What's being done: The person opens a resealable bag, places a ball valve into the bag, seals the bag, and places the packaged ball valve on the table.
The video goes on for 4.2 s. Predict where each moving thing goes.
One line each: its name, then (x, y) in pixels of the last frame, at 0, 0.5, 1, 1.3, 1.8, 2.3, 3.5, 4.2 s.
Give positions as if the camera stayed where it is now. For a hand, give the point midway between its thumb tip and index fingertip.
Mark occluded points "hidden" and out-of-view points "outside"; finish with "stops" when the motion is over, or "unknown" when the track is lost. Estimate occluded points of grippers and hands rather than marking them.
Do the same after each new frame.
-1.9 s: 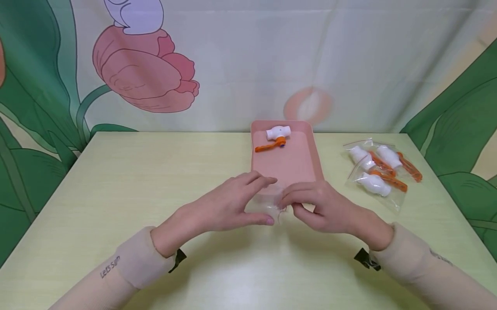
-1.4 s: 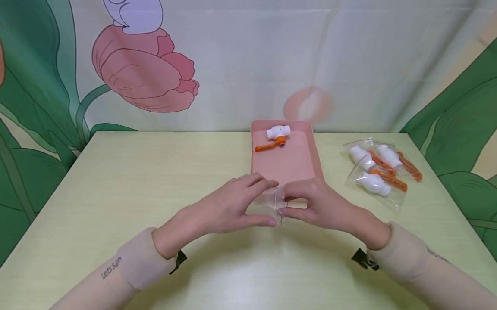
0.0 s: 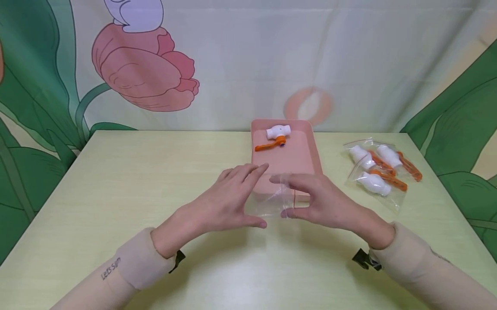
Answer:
clear resealable plastic bag: (271, 199) (271, 196) (272, 196) (271, 194) (271, 195) (275, 202) (276, 212) (277, 213)
white ball valve with orange handle: (277, 135) (277, 135) (277, 135) (277, 135) (277, 135) (277, 135) (276, 137) (279, 147)
left hand: (260, 191) (259, 190) (259, 191) (257, 189) (257, 193) (260, 198) (263, 204) (263, 206)
right hand: (268, 194) (268, 193) (271, 193) (280, 183) (280, 157) (273, 150) (269, 142) (271, 148)

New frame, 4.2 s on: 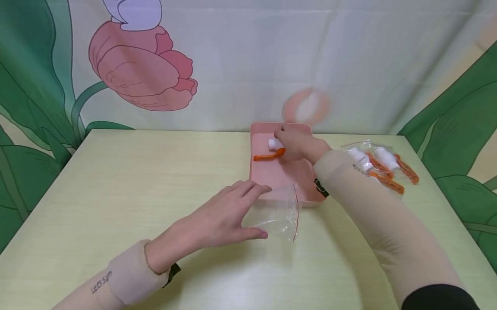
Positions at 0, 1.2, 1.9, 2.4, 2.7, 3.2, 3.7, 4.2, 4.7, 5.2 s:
clear resealable plastic bag: (274, 214) (270, 215) (266, 207) (261, 201) (257, 195) (251, 186) (251, 184) (257, 183) (263, 185) (266, 186)
white ball valve with orange handle: (277, 148) (286, 137) (295, 136) (298, 141) (300, 146) (306, 153) (297, 163) (286, 171) (278, 176) (271, 181)
left hand: (260, 207) (256, 207) (252, 200) (248, 196) (244, 191) (239, 185) (240, 183) (246, 182) (251, 183) (256, 186)
right hand: (269, 149) (279, 142) (284, 142) (287, 146) (289, 150) (295, 157) (288, 165) (278, 172) (273, 178) (268, 179)

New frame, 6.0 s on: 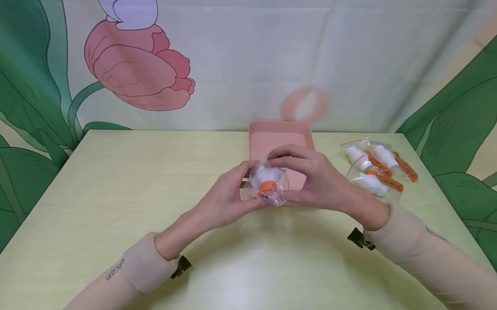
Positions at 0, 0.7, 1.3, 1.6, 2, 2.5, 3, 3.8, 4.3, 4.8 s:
clear resealable plastic bag: (265, 185) (261, 200) (263, 208) (262, 210) (270, 203) (269, 196) (264, 193) (263, 188) (268, 189) (264, 189)
white ball valve with orange handle: (266, 181) (266, 192) (269, 204) (268, 207) (272, 209) (265, 205) (261, 201) (262, 199) (272, 196) (266, 196)
left hand: (260, 181) (263, 189) (266, 188) (268, 186) (265, 189) (259, 183) (253, 176) (248, 169) stops
right hand: (261, 179) (261, 183) (263, 182) (266, 181) (269, 176) (267, 169) (272, 178) (276, 181) (279, 175) (279, 175)

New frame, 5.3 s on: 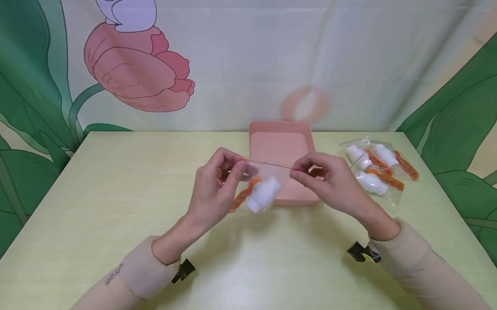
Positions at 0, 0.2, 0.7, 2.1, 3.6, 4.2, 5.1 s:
clear resealable plastic bag: (262, 185) (265, 185) (274, 187) (272, 191) (274, 198) stops
white ball valve with orange handle: (260, 193) (262, 191) (276, 194) (271, 198) (275, 204) stops
left hand: (241, 165) (240, 164) (248, 170) (256, 173) (263, 181) (264, 181) (267, 183)
right hand: (282, 173) (283, 173) (286, 171) (278, 176) (276, 181) (271, 183) (271, 183)

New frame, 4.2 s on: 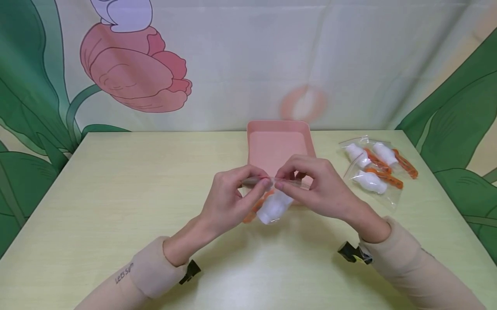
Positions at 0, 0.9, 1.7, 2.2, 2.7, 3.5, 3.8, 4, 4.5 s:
right hand: (269, 183) (269, 183) (270, 177) (277, 176) (284, 176) (292, 180) (293, 178) (294, 174) (276, 190)

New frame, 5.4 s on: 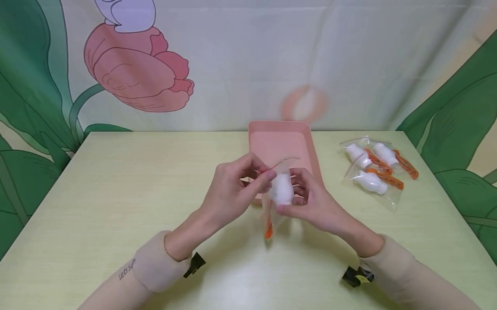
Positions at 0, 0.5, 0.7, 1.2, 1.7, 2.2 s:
clear resealable plastic bag: (278, 195) (296, 194) (306, 198) (331, 204) (352, 201) (360, 193)
white ball valve with orange handle: (280, 193) (298, 194) (309, 198) (337, 203) (357, 204) (364, 194)
left hand: (263, 175) (265, 182) (264, 184) (262, 197) (258, 209) (256, 215)
right hand: (271, 187) (286, 187) (294, 189) (320, 195) (337, 193) (343, 184)

